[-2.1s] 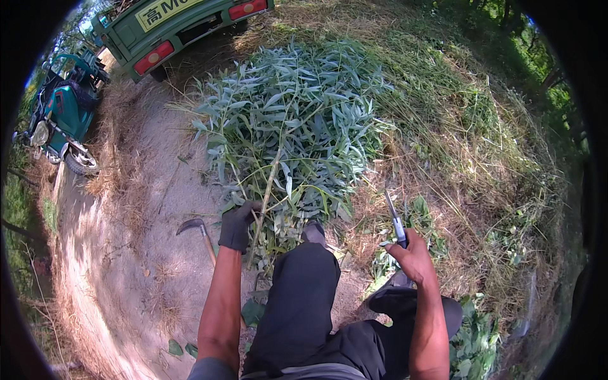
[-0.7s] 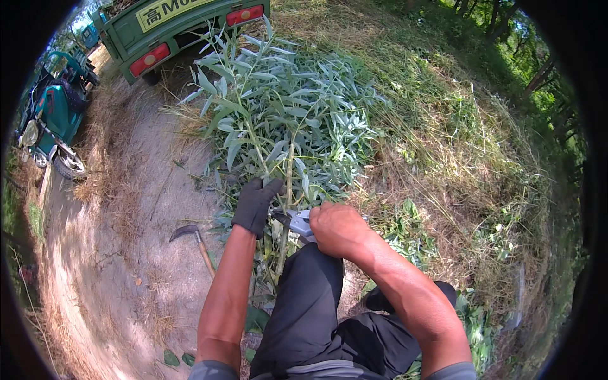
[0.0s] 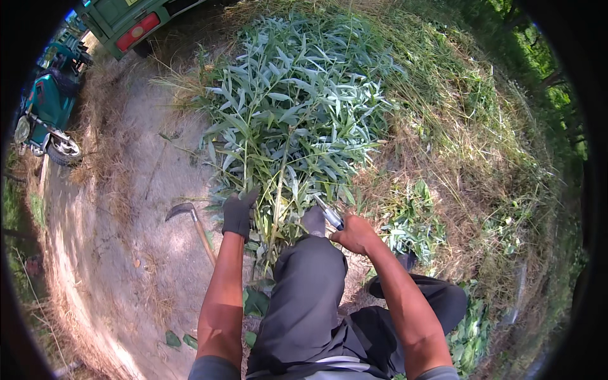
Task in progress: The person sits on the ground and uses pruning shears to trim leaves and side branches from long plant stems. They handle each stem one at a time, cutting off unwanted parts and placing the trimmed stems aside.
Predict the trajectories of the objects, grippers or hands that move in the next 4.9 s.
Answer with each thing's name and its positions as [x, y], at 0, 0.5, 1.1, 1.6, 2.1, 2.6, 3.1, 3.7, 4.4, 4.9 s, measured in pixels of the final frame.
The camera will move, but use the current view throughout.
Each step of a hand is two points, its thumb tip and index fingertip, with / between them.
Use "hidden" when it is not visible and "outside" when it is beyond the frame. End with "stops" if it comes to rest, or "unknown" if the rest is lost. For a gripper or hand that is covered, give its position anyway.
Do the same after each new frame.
pruning shears: [332, 216] [320, 226] [327, 229] [323, 225] [301, 218] [283, 208] [277, 211] [302, 217] [384, 212] [384, 233]
thick woody branch: [277, 204] hidden hidden [254, 206] [249, 221] [249, 224] [250, 226] [283, 192] stops
bushy silvery-leaved sprig: [247, 138] [264, 152] [273, 147] [251, 120] [241, 123] [249, 121] [248, 121] [236, 101] [176, 24] [291, 29]
thin forked green-leaved sprig: [307, 156] [304, 175] [321, 171] [223, 109] [220, 119] [235, 115] [244, 116] [261, 126] [211, 22] [356, 54]
left hand: [255, 191]/[250, 199] [286, 212]/[282, 214] [288, 200]/[277, 199] [243, 170]/[247, 182] [249, 170]/[251, 181] [255, 169]/[256, 178] [258, 171]/[256, 176] [230, 167]/[229, 179] [190, 116]/[196, 144] [305, 125]/[316, 146]
right hand: [333, 236]/[344, 229] [319, 242]/[326, 242] [324, 246]/[330, 249] [322, 242]/[325, 242] [315, 234]/[318, 220] [304, 217]/[300, 206] [298, 215]/[294, 206] [318, 233]/[321, 223] [379, 238]/[386, 228] [375, 243]/[374, 245]

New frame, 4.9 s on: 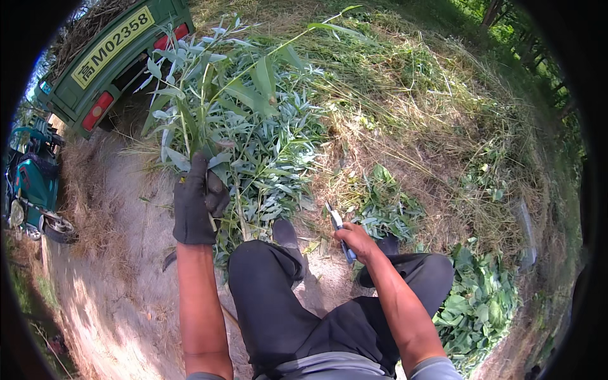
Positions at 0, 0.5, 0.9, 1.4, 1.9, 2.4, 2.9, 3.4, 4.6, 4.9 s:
pruning shears: [337, 222] [337, 248] [332, 251] stops
bushy silvery-leaved sprig: [188, 90] [251, 98] [251, 103] [296, 85] [367, 90] [288, 100] [256, 131] hidden hidden hidden
thin forked green-leaved sprig: [228, 90] [297, 108] [293, 108] [345, 117] [401, 149] [443, 150] [431, 152] [384, 154] [343, 135] [351, 136]
left hand: [201, 156]/[214, 167] [281, 156]/[284, 162] [277, 155]/[279, 162] [317, 158]/[314, 173] [364, 177]/[364, 183] [317, 156]/[318, 164] [329, 203]/[312, 205] [358, 157]/[357, 165] [337, 136]/[344, 144] [342, 135]/[348, 144]
right hand: [332, 234]/[335, 236] [330, 258]/[340, 258] [326, 259]/[340, 256] [349, 199]/[347, 193] [379, 154]/[368, 158] [430, 150]/[424, 157] [414, 160]/[414, 173] [380, 183]/[372, 184] [392, 175]/[401, 184] [386, 178]/[379, 174]

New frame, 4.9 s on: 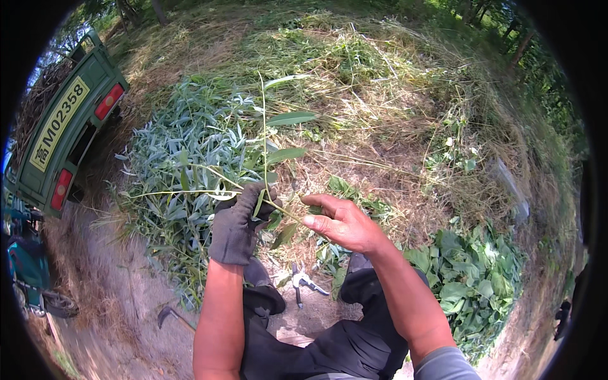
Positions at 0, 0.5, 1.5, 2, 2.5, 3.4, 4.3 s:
thin forked green-leaved sprig: [262, 180] [243, 176] [275, 183] [293, 185] [284, 180] [301, 190] [299, 191]
left hand: [249, 185]/[264, 188] [241, 181]/[250, 182] [272, 188]/[276, 190] [284, 193]/[290, 190] [273, 194]/[279, 192] [292, 199]/[294, 200] [302, 213]/[300, 205]
right hand: [307, 217]/[306, 209] [336, 197]/[345, 198] [334, 220]/[336, 220] [304, 215]/[312, 214] [337, 220]/[340, 221] [306, 222]/[305, 218] [323, 203]/[330, 205]

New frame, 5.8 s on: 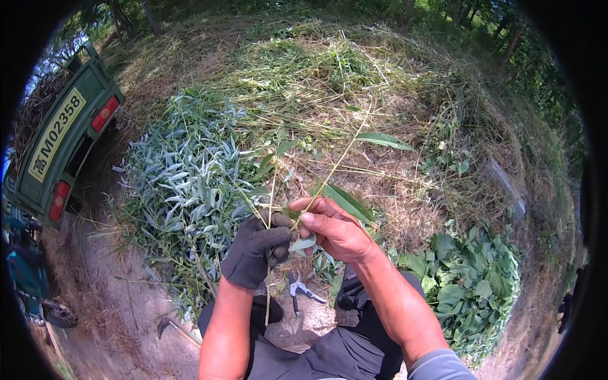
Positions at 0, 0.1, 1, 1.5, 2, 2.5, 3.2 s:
thin forked green-leaved sprig: [293, 214] [292, 214] [286, 211] [295, 213] [294, 210] [304, 208] [311, 210]
right hand: [306, 215]/[291, 204] [303, 215]/[295, 214] [332, 196]/[331, 199] [315, 207]/[312, 210] [337, 215]/[336, 214] [341, 188]/[335, 201] [337, 199]/[337, 205]

